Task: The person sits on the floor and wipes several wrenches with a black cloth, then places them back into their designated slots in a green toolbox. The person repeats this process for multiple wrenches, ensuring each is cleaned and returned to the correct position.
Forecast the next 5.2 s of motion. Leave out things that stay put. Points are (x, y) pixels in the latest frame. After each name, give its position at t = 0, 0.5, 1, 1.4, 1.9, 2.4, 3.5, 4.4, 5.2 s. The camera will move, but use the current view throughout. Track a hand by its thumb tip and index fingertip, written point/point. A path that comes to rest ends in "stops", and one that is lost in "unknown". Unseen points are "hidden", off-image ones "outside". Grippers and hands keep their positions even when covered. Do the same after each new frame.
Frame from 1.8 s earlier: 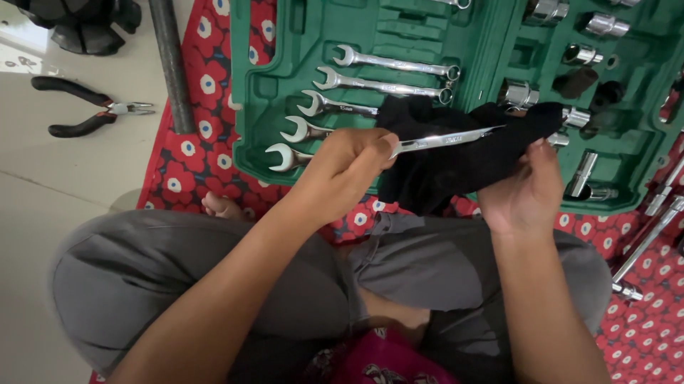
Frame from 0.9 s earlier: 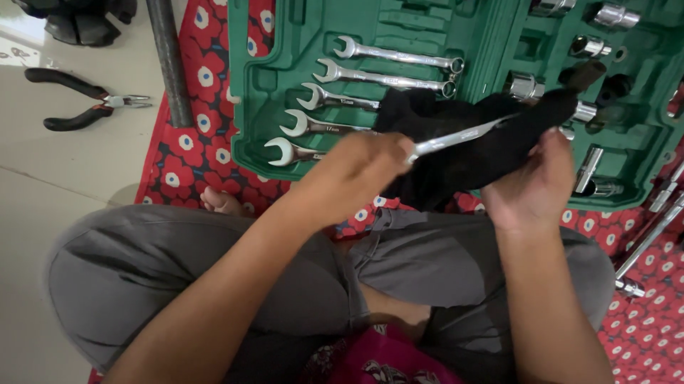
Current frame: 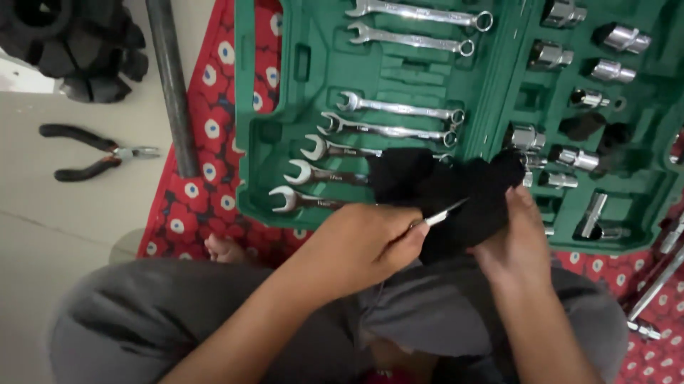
small chrome combination wrench: (447, 212) (437, 201) (350, 89) (441, 172) (397, 177) (350, 157) (410, 210) (367, 152) (411, 162)
black cloth: (449, 197) (447, 183) (343, 279) (345, 277) (345, 277) (345, 277) (392, 203) (379, 241) (380, 250)
left hand: (426, 236)/(401, 247) (391, 218)/(376, 230) (312, 142)/(326, 171) (372, 181)/(372, 218) (366, 155)/(365, 188) (356, 145)/(378, 170) (388, 231)/(389, 236) (366, 157)/(371, 160) (378, 154)/(382, 145)
right hand: (501, 186)/(489, 183) (507, 197)/(498, 180) (358, 296)/(355, 283) (517, 198)/(539, 128) (447, 207)/(442, 189) (359, 293)/(360, 249) (435, 204)/(448, 197) (383, 263)/(391, 262) (471, 175)/(457, 171)

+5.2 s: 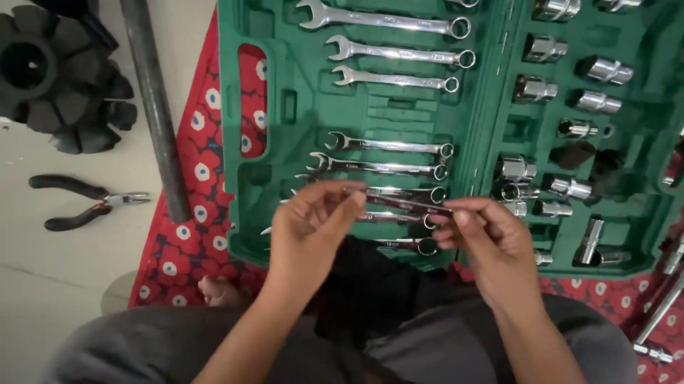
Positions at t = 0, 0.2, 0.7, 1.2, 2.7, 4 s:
small chrome combination wrench: (398, 203) (400, 200) (398, 107) (398, 104) (414, 99) (397, 110)
left hand: (362, 200)/(367, 189) (357, 193)/(354, 179) (350, 101)/(347, 92) (351, 97)/(343, 92) (363, 98)/(360, 96) (351, 112)/(353, 95)
right hand: (459, 214)/(445, 207) (454, 203)/(447, 195) (449, 115)/(449, 108) (444, 106)/(445, 104) (466, 102)/(473, 89) (450, 116)/(444, 104)

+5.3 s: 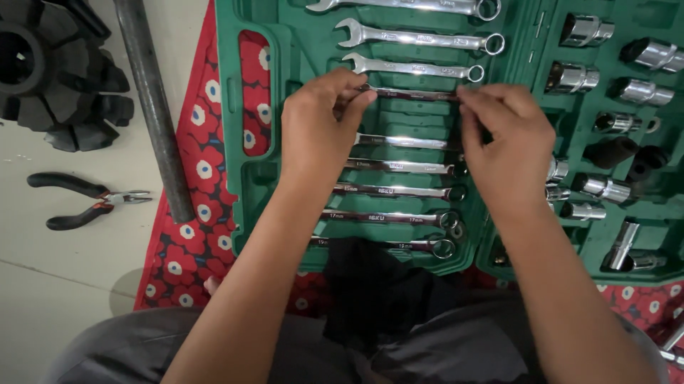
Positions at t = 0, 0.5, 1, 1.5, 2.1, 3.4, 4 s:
chrome sliding T-handle bar: hidden hidden hidden hidden hidden outside (680, 330)
left hand: (370, 96)/(365, 82) (371, 88)/(361, 99) (370, 86)/(352, 91) (405, 141)/(394, 85) (424, 153)/(386, 86) (607, 317)/(643, 248) outside
right hand: (465, 105)/(460, 86) (459, 139)/(461, 93) (452, 147)/(459, 91) (447, 144)/(454, 85) (440, 150)/(452, 89) (616, 304)/(618, 243) (621, 318)/(648, 321)

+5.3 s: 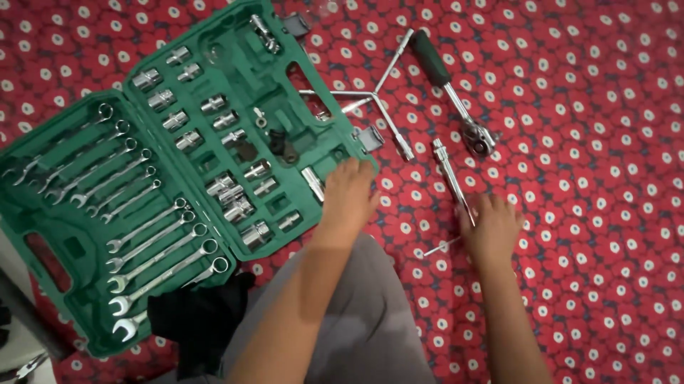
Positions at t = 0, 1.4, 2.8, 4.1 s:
black cloth: (198, 320) (198, 320) (198, 320) (181, 320)
chrome sliding T-handle bar: (464, 205) (456, 217) stops
Y-shaped socket wrench: (374, 95) (409, 70) (378, 83) (378, 83)
long chrome socket: (313, 183) (313, 183) hidden (251, 178)
left hand: (379, 195)/(370, 174) (379, 184)/(371, 172) (254, 285)/(245, 272) (197, 312)/(196, 293)
right hand: (457, 209)/(471, 204) (404, 90)/(398, 85) (300, 192)/(305, 179) (278, 197)/(285, 195)

